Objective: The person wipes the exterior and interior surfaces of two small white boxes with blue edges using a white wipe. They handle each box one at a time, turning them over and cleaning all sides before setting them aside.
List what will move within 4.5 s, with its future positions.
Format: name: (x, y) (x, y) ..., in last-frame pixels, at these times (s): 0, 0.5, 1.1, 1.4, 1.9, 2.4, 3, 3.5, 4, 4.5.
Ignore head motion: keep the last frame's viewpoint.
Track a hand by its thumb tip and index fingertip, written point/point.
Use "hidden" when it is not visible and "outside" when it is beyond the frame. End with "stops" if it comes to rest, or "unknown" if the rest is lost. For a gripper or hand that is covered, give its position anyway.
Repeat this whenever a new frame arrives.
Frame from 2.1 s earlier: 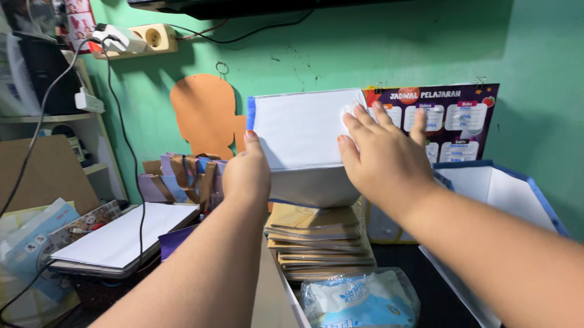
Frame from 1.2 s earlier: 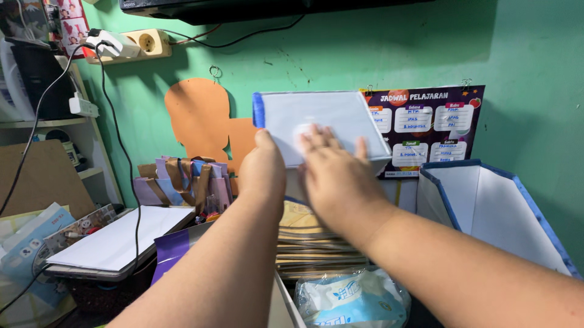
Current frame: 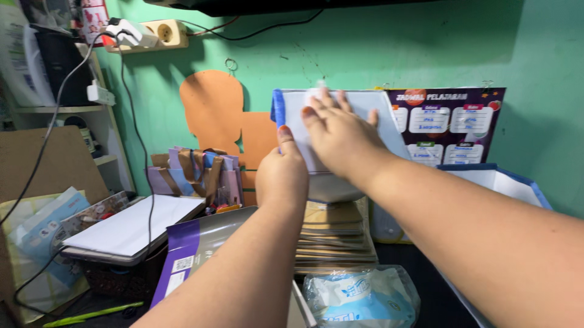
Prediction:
white box with blue edges: (336, 144) (328, 140) (325, 141) (326, 143) (334, 138) (329, 143) (324, 144) (325, 142) (328, 143) (332, 143)
crumpled white wipe: (316, 94) (351, 87) (369, 117) (366, 97) (310, 135) (331, 136) (326, 95) (363, 97) (368, 95) (334, 98)
left hand: (283, 126)/(297, 157) (273, 125)/(290, 159) (265, 123)/(282, 160) (271, 124)/(283, 158) (273, 121)/(286, 152) (269, 128)/(285, 164) (272, 129)/(288, 163) (267, 126)/(283, 162) (274, 124)/(286, 159) (278, 125)/(290, 160)
right hand: (308, 116)/(312, 99) (339, 101)/(343, 87) (374, 138)/(365, 126) (367, 116)/(362, 100) (318, 169)/(309, 141) (329, 164)/(328, 139) (313, 121)/(326, 94) (357, 120)/(358, 101) (360, 116)/(361, 96) (322, 129)/(328, 100)

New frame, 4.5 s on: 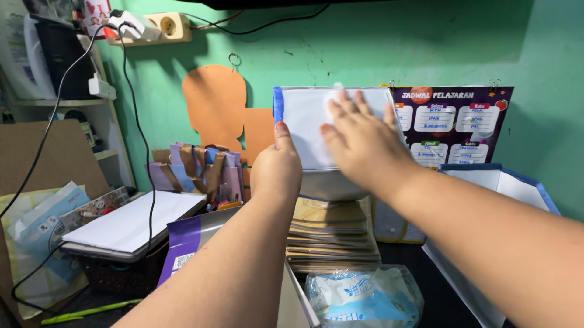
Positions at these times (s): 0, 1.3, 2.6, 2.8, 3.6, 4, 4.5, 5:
white box with blue edges: (334, 142) (332, 137) (333, 141) (340, 138) (362, 138) (342, 139) (342, 137) (359, 172)
crumpled white wipe: (335, 97) (342, 134) (373, 123) (336, 129) (324, 96) (298, 134) (342, 135) (427, 114)
left hand: (279, 125)/(292, 160) (271, 122)/(290, 158) (277, 126)/(296, 166) (284, 121)/(300, 158) (306, 124)/(313, 157) (281, 125)/(298, 155) (278, 130)/(282, 147) (289, 124)/(303, 143)
right hand: (323, 128)/(329, 98) (354, 173)/(344, 145) (372, 155)/(367, 127) (337, 166)/(334, 133) (329, 139)/(324, 104) (309, 180)/(301, 141) (363, 159)/(344, 141) (441, 113)/(436, 106)

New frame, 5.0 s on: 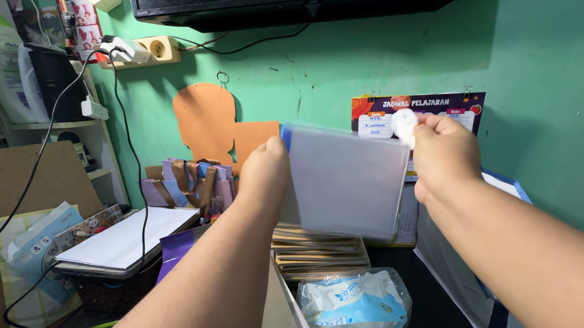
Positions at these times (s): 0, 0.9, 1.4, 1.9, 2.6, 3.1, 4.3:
white box with blue edges: (342, 182) (315, 180) (312, 183) (310, 187) (316, 186) (321, 188) (318, 192)
crumpled white wipe: (404, 126) (321, 138) (306, 127) (290, 136) (299, 158) (318, 167) hidden
left hand: (274, 138)/(289, 156) (273, 167)/(275, 172) (270, 172)/(272, 176) (267, 173)/(270, 179) (297, 169)/(296, 149) (311, 180)/(311, 163) (305, 173)/(305, 159)
right hand: (417, 124)/(412, 118) (329, 158)/(321, 139) (306, 149)/(302, 128) (297, 159)/(285, 143) (340, 143)/(341, 133) (338, 147)/(334, 138) (320, 152)/(318, 142)

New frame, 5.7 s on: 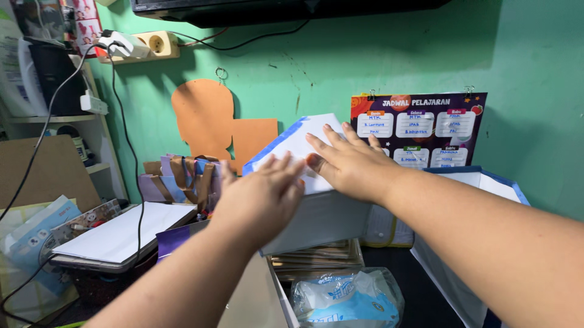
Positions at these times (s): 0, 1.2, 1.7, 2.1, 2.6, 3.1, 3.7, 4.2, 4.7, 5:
white box with blue edges: (310, 185) (313, 185) (307, 183) (307, 183) (309, 180) (317, 183) (326, 180) (325, 191) (328, 188) (325, 165)
left hand: (295, 188)/(299, 163) (296, 176)/(303, 153) (295, 181)/(265, 148) (272, 164)/(252, 151) (275, 166)/(258, 151) (282, 165)/(267, 147) (292, 163)/(275, 145) (289, 168)/(276, 155) (289, 158)/(279, 152) (287, 149)/(269, 136)
right hand: (306, 162)/(306, 136) (310, 164)/(309, 132) (307, 176)/(293, 158) (308, 176)/(280, 152) (294, 187)/(286, 154) (304, 174)/(294, 145) (316, 151)/(312, 122) (304, 169)/(302, 137) (317, 154)/(316, 133) (317, 142)/(319, 111)

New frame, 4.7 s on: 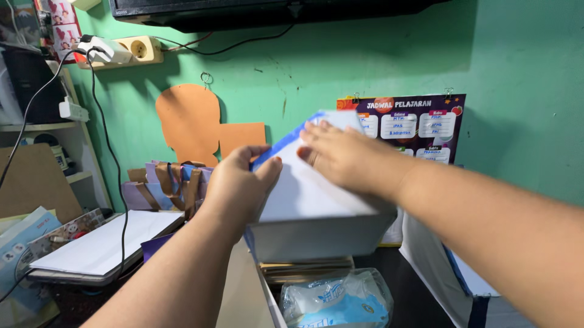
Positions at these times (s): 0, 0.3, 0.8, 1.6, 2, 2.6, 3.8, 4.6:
white box with blue edges: (319, 190) (316, 167) (316, 173) (319, 173) (318, 173) (321, 174) (311, 177) (314, 176)
left hand: (280, 160)/(270, 154) (278, 152)/(260, 139) (280, 164)/(263, 157) (280, 166)/(266, 157) (280, 163)/(265, 154) (282, 166)/(266, 157) (273, 159)/(259, 156) (250, 138)/(252, 154)
right hand: (308, 156)/(307, 135) (308, 144)/(309, 114) (302, 175)/(302, 132) (322, 139)/(325, 102) (317, 164)/(313, 125) (320, 143)/(321, 108) (337, 178)/(346, 142) (280, 224)/(283, 177)

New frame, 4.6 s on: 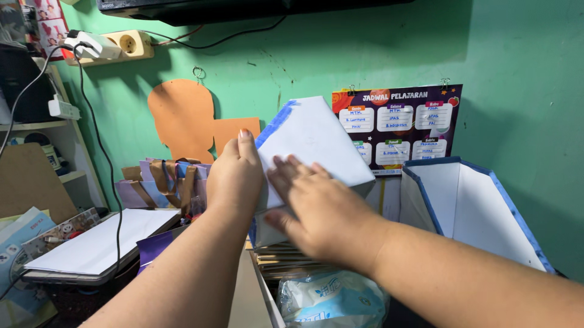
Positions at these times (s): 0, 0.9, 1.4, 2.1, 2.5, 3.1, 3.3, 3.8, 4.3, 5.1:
white box with blue edges: (308, 169) (302, 171) (308, 167) (314, 166) (319, 164) (319, 162) (308, 166) stops
left hand: (244, 131)/(246, 147) (260, 140)/(246, 148) (273, 150)/(260, 148) (280, 145)/(266, 143) (280, 149)/(267, 146) (276, 150)/(263, 146) (274, 146)/(261, 144) (270, 146)/(257, 144) (270, 148)/(256, 146) (268, 148)/(255, 149)
right hand: (274, 218)/(277, 170) (316, 169)/(309, 140) (297, 157)/(294, 125) (316, 152)/(323, 118) (327, 132)/(337, 98) (327, 131)/(338, 98) (326, 178)/(334, 143) (317, 178)/(325, 142) (295, 189)/(306, 150) (298, 198)/(297, 160)

